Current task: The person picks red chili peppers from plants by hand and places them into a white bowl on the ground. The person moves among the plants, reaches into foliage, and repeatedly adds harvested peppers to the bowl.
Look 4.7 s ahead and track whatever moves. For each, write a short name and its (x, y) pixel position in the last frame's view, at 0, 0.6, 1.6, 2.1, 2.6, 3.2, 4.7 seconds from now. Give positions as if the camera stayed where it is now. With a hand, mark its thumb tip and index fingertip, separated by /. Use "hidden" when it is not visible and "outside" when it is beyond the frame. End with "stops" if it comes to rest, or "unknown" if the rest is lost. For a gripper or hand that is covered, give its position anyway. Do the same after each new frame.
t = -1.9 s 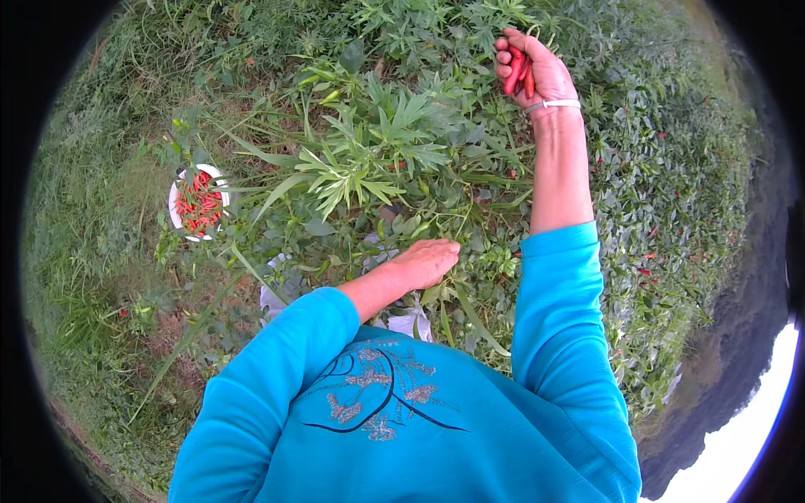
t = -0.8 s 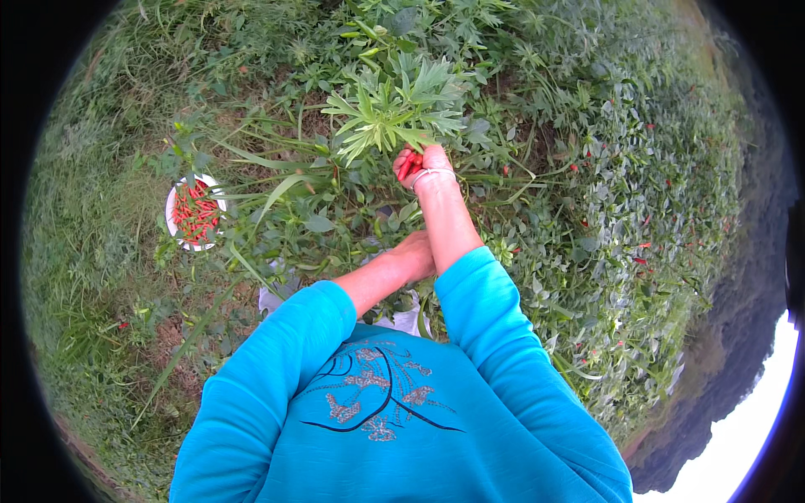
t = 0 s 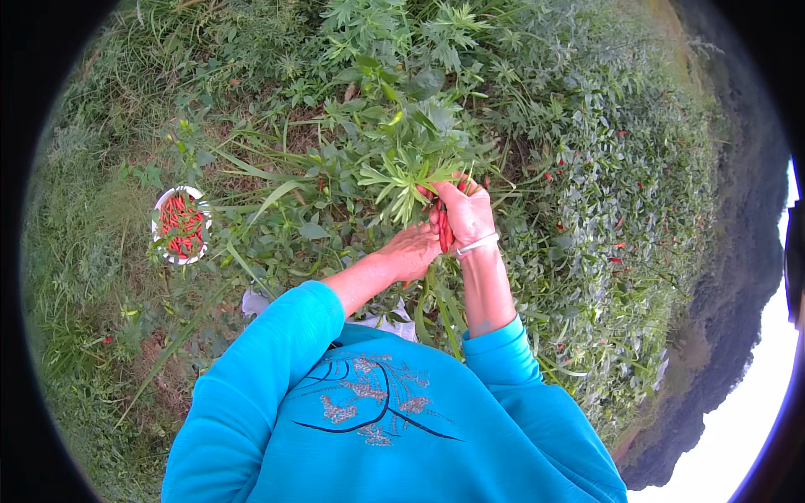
handful of red chilies: (445, 224) (398, 234) (123, 210) (178, 235) (177, 236) hidden hidden
left hand: (424, 251)/(449, 239) (339, 175)/(342, 165) (238, 232)/(245, 233) (219, 274)/(225, 270) (221, 280)/(229, 281) (228, 284)/(232, 279) (365, 237)/(367, 233)
right hand: (437, 183)/(435, 180) (362, 203)/(358, 196) (101, 201)/(107, 207) (162, 227)/(167, 231) (164, 225)/(172, 224) (108, 236)/(110, 238) (467, 282)/(475, 266)

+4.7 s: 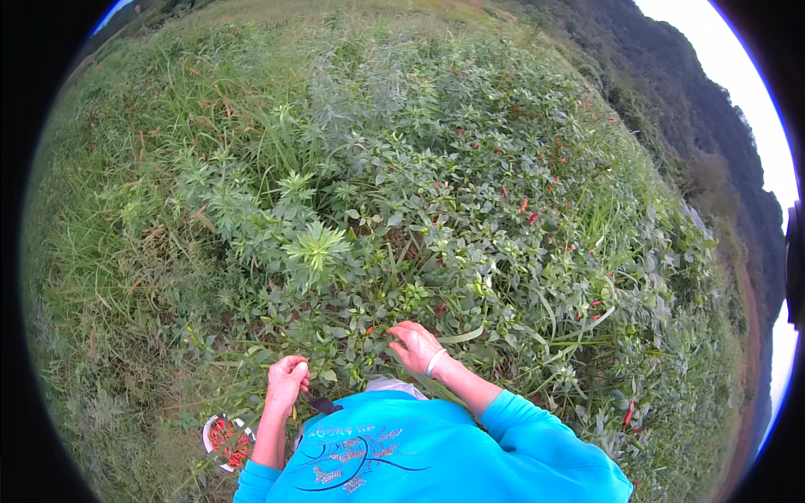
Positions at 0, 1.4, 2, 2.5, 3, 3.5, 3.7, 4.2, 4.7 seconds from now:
left hand: (304, 364)/(307, 362) (186, 438)/(190, 435) outside outside outside outside outside outside outside
right hand: (393, 346)/(392, 332) (367, 364)/(362, 358) (323, 362)/(318, 359) (228, 423)/(227, 421) (223, 440)/(225, 435) (238, 434)/(244, 429) (242, 437)/(247, 430) (238, 445)/(241, 436) (247, 436)/(253, 431)

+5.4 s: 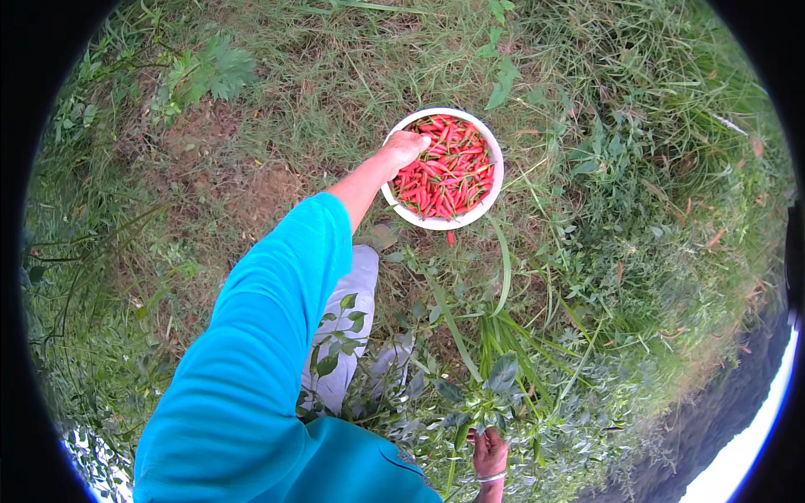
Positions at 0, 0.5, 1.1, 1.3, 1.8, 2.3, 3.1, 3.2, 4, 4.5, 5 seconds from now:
white bucket of red chilies: (443, 169) (439, 166) (433, 165) (430, 168) (439, 171) (457, 125) (649, 477) (629, 501) outside outside outside
left hand: (426, 142)/(425, 144) (389, 137)/(384, 126) (391, 131)/(397, 127) (384, 140)/(394, 131) (391, 157)/(396, 146) (358, 128)/(360, 124) unknown
right hand: (478, 432)/(475, 435) (482, 432)/(481, 430) (476, 429)/(471, 429) (469, 429)/(465, 426) (473, 435)/(470, 428) (599, 408)/(598, 389) (616, 484)/(627, 449) outside/(612, 476) outside outside outside

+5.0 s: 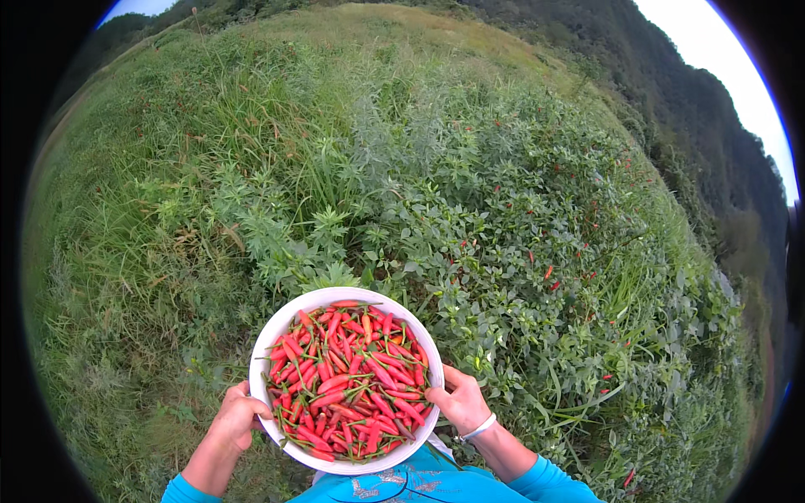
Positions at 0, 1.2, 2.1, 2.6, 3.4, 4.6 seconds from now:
white bucket of red chilies: (346, 380) (364, 358) (356, 357) (360, 352) (344, 347) (407, 317)
left hand: (264, 414)/(266, 391) (295, 397)/(293, 370) (291, 394)/(292, 388) (295, 380)/(299, 377) (274, 362)/(283, 348) (332, 335)/(338, 332)
right hand: (425, 393)/(420, 367) (456, 368)/(448, 353) (446, 364)/(441, 349) (444, 367)/(441, 353) (415, 381)/(419, 362) (484, 342)/(479, 327)

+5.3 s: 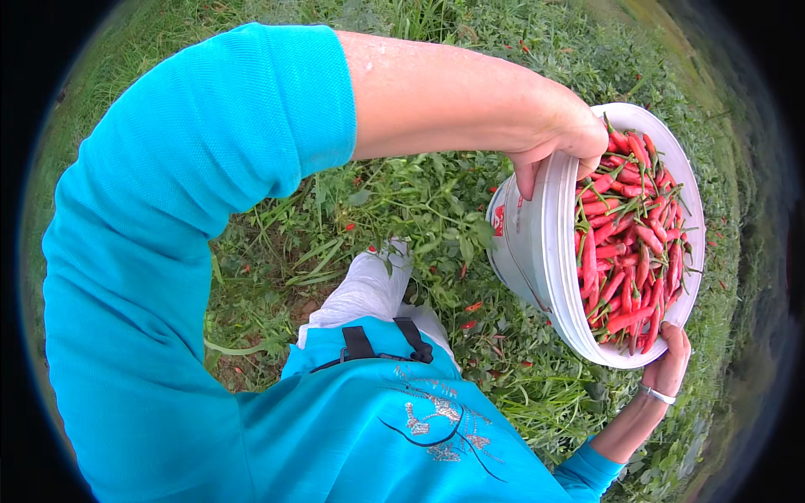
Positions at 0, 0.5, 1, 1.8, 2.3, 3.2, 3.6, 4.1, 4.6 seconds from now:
white bucket of red chilies: (610, 236) (594, 222) (585, 217) (547, 267) (550, 259) (528, 260) (519, 269) (668, 271) (668, 271)
left hand: (578, 177)/(566, 177) (576, 164)/(558, 157) (524, 173)/(519, 172) (428, 265)/(431, 254) (420, 270)/(422, 256) (408, 229)/(410, 226) (410, 233)/(387, 231) (486, 379)/(467, 374) unknown
right hand: (667, 325)/(661, 314) (660, 315)/(653, 304) (654, 298)/(647, 287) (557, 336)/(557, 314) (559, 339)/(559, 315) (562, 321)/(572, 306) (559, 313)/(564, 306) (602, 502)/(586, 496) unknown

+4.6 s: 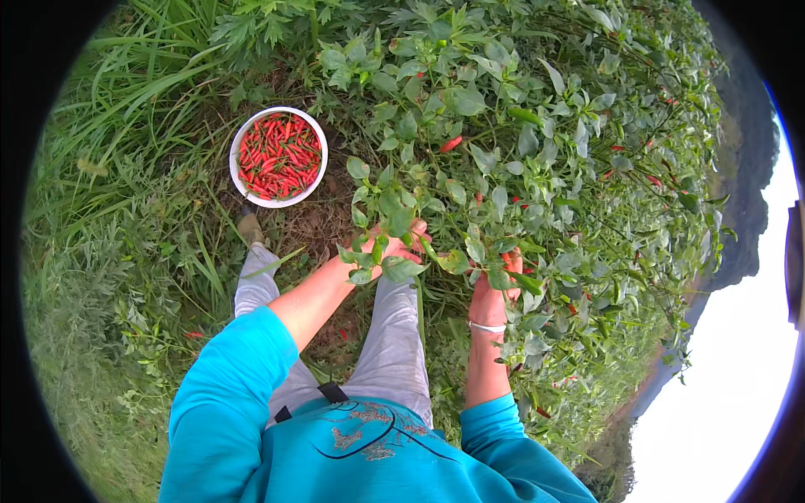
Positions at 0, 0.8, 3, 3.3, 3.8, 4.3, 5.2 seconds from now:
single red chili: (452, 145) (452, 145) (452, 145) (452, 145) (452, 145) (443, 180) (430, 238)
left hand: (415, 223)/(425, 226) (412, 221)/(421, 230) (428, 243)/(433, 248) (426, 236)/(431, 242) (437, 240)/(440, 249) (429, 251)/(425, 260) (417, 217)/(423, 230)
right hand: (494, 259)/(500, 243) (449, 223)/(449, 219) (440, 295)/(440, 311) (448, 299)/(444, 313) (467, 263)/(461, 258) (418, 205)/(429, 206) (439, 238)/(435, 250)

